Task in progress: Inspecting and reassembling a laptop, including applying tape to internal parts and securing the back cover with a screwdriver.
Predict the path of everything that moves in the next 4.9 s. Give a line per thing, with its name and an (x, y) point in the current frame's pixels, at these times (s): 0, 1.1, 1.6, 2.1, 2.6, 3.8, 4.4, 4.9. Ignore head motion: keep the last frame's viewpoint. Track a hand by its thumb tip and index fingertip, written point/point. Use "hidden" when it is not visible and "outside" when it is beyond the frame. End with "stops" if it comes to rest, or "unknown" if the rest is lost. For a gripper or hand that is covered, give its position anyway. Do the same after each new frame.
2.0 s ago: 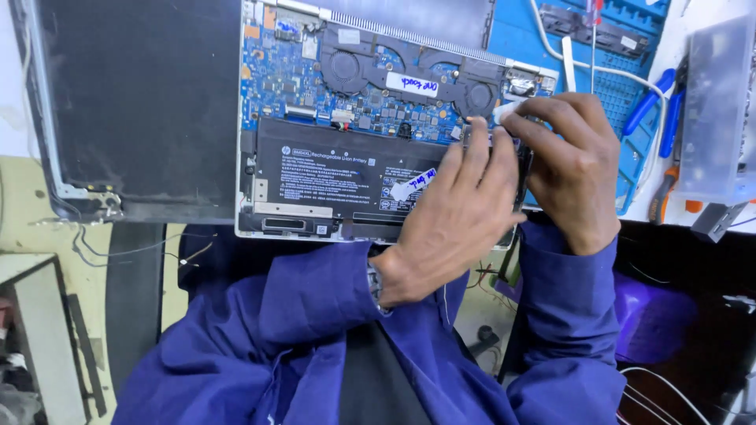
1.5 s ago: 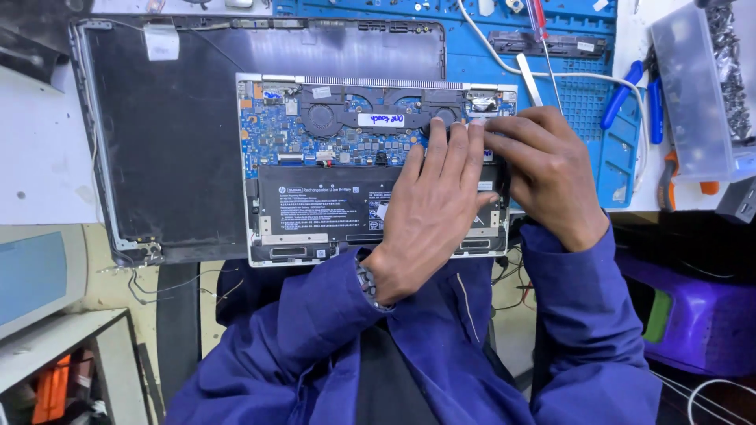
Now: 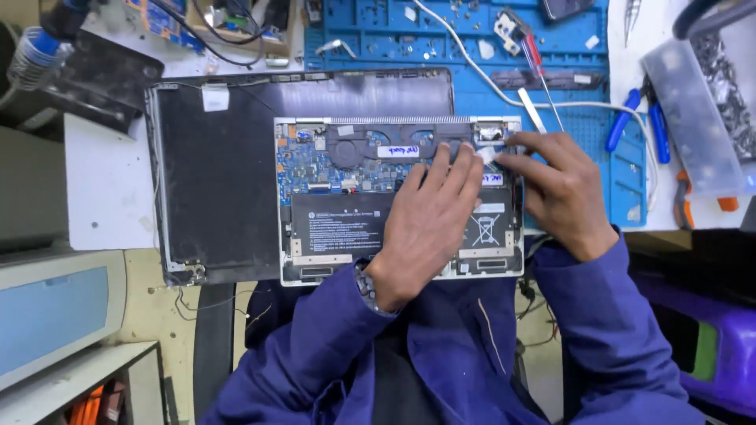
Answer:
left hand: (473, 190)/(481, 153) (457, 196)/(476, 165) (446, 188)/(473, 154) (471, 270)/(477, 256) (462, 270)/(476, 255) stops
right hand: (529, 155)/(497, 151) (520, 168)/(492, 169) (508, 161)/(492, 152) (471, 150)/(491, 128) (466, 158)/(492, 89) (476, 156)/(481, 153) (489, 172)/(466, 168) (500, 180)/(464, 164)

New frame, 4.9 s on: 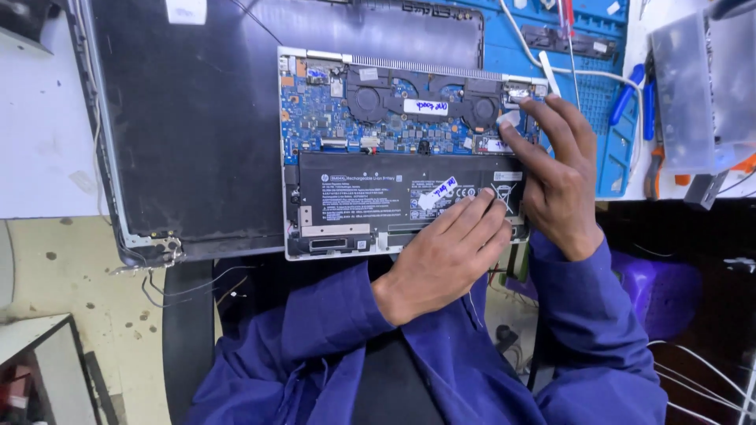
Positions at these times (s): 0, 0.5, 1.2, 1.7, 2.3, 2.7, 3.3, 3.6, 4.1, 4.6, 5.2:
silver laptop: (410, 155) (410, 155) (410, 155) (410, 155) (410, 155) (410, 155) (410, 155) (410, 155) (410, 155) (410, 155) (441, 173)
silver laptop back cover: hidden hidden hidden hidden outside outside hidden outside (495, 250) (486, 149) (465, 139)
left hand: (491, 244)/(503, 226) (496, 246)/(507, 223) (497, 242)/(510, 224) (511, 253)/(519, 228) (537, 40)/outside outside unknown
right hand: (535, 147)/(500, 127) (546, 148)/(502, 123) (565, 133)/(528, 111) (570, 150)/(536, 130) (553, 218)/(559, 201) (541, 210)/(553, 184) (670, 253)/outside (654, 314)/(742, 250) (538, 252)/(570, 190) (544, 205)/(573, 160) (530, 199)/(546, 159)

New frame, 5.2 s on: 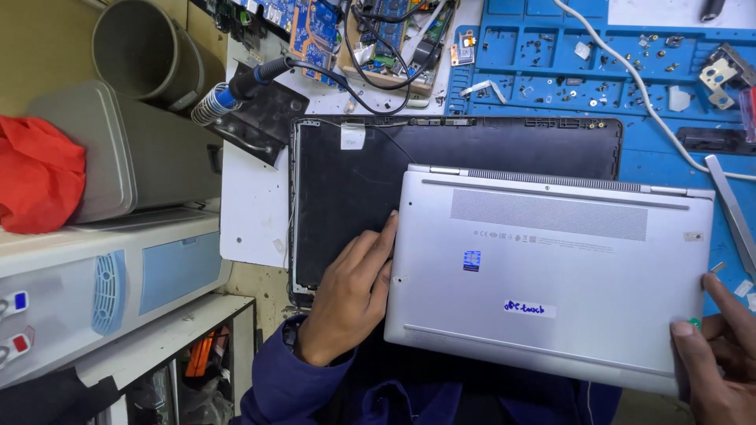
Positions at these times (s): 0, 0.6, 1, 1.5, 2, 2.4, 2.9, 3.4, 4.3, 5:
silver laptop: (549, 277) (529, 270) (527, 272) (532, 272) (547, 271) (542, 267) (529, 262) (524, 251) (515, 293) (494, 318)
silver laptop back cover: (549, 281) (559, 268) (559, 271) (561, 273) (552, 279) (550, 277) (552, 284) (572, 304) (588, 407) outside
left hand: (384, 264)/(393, 214) (407, 275)/(399, 223) (405, 275)/(395, 224) (407, 279)/(398, 228) (414, 272)/(398, 220) (420, 269)/(399, 221) (416, 266)/(421, 227) (458, 330)/(501, 306) (502, 407)/(513, 362) (367, 340)/(345, 267)
right hand: (672, 323)/(706, 277) (671, 323)/(709, 281) (678, 325)/(713, 287) (682, 316)/(711, 278) (664, 313)/(692, 272) (656, 308)/(688, 265) (666, 290)/(685, 262) (665, 339)/(694, 279) (660, 356)/(625, 324) outside/(670, 370)

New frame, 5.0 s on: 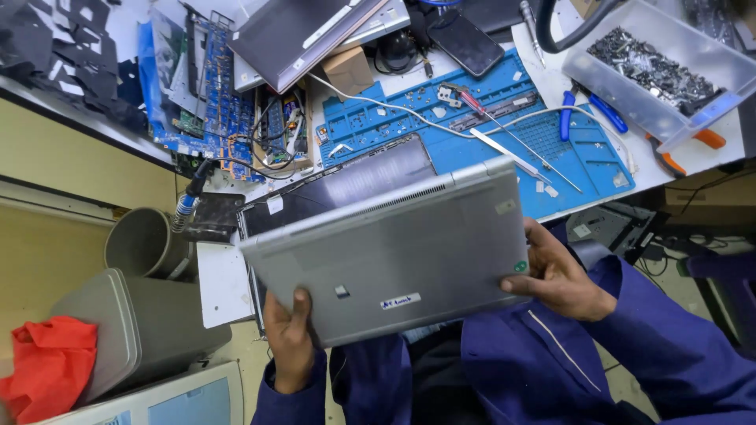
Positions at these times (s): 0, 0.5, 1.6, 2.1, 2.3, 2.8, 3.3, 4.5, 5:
silver laptop: (392, 260) (429, 297) (443, 322) (431, 331) (427, 330) (434, 325) (447, 321) (440, 271) (389, 227)
silver laptop back cover: (392, 266) (432, 313) (447, 336) (439, 339) (432, 339) (435, 335) (449, 329) (441, 273) (390, 229)
left hand: (302, 294)/(284, 266) (330, 335)/(317, 306) (390, 338)/(378, 321) (414, 334)/(402, 327) (391, 342)/(384, 327) (366, 349)/(365, 330) (366, 350)/(365, 336) (340, 321)/(316, 289) (323, 256)/(299, 235)
right hand: (506, 283)/(497, 232) (578, 275)/(557, 249) (510, 299)/(516, 278) (473, 322)/(470, 297) (475, 317)/(477, 301) (492, 315)/(489, 294) (537, 302)/(529, 287) (524, 236)/(535, 177) (445, 168)/(444, 143)

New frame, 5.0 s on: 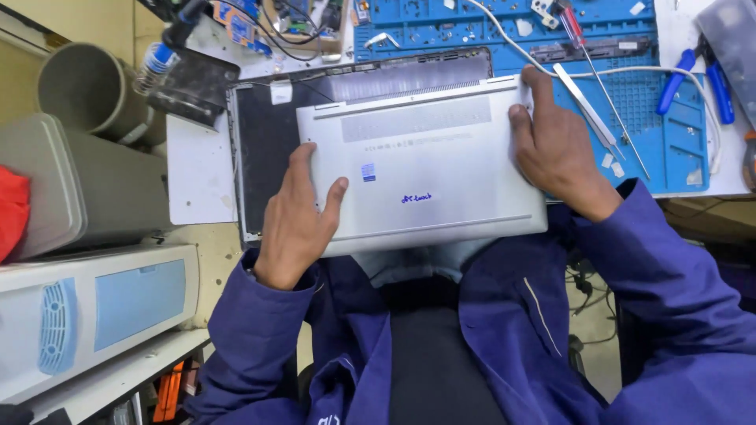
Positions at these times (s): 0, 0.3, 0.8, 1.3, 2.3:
clear plastic box of small metal parts: (732, 53) (732, 53) (732, 53) (732, 53) outside
left hand: (342, 184)/(315, 149) (351, 178)/(318, 149) (402, 229)/(411, 221) (390, 214)/(400, 199) (397, 247)/(415, 227)
right hand: (517, 112)/(524, 78) (508, 115)/(518, 80) (519, 235)/(515, 209) (556, 215)/(527, 192) (751, 102)/outside

